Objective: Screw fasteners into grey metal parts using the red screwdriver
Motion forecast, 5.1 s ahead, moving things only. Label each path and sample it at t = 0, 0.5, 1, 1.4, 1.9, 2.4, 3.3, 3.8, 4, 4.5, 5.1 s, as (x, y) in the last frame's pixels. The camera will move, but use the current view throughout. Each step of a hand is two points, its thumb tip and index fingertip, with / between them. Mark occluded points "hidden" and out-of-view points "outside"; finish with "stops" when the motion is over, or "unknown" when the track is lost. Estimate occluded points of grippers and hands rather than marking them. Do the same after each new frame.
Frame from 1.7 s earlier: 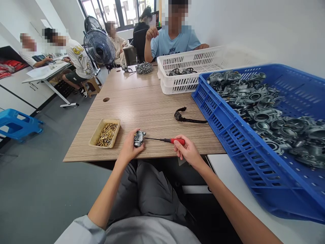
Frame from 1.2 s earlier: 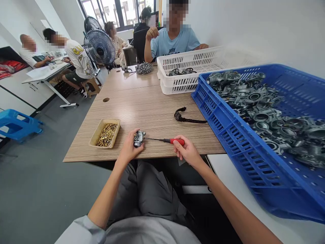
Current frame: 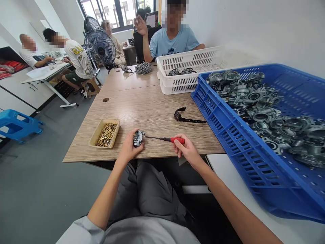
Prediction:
right hand: (173, 139)/(174, 140) (172, 139)/(173, 140) (172, 141)/(172, 139) (172, 141)/(172, 139) (172, 140)/(173, 139) (172, 140)/(173, 139) (172, 141)/(173, 141) (172, 140)/(175, 143) (172, 140)/(175, 144) (172, 138)/(177, 147) (172, 137)/(174, 148)

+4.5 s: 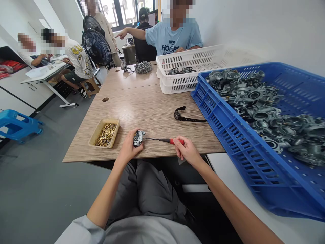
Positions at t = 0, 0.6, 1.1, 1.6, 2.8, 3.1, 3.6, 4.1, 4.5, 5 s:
right hand: (172, 138)/(177, 147) (172, 137)/(174, 148) (171, 142)/(175, 141) (171, 140)/(177, 146) (171, 142)/(173, 141) (172, 141)/(173, 140) (171, 141)/(174, 142) (172, 139)/(177, 146) stops

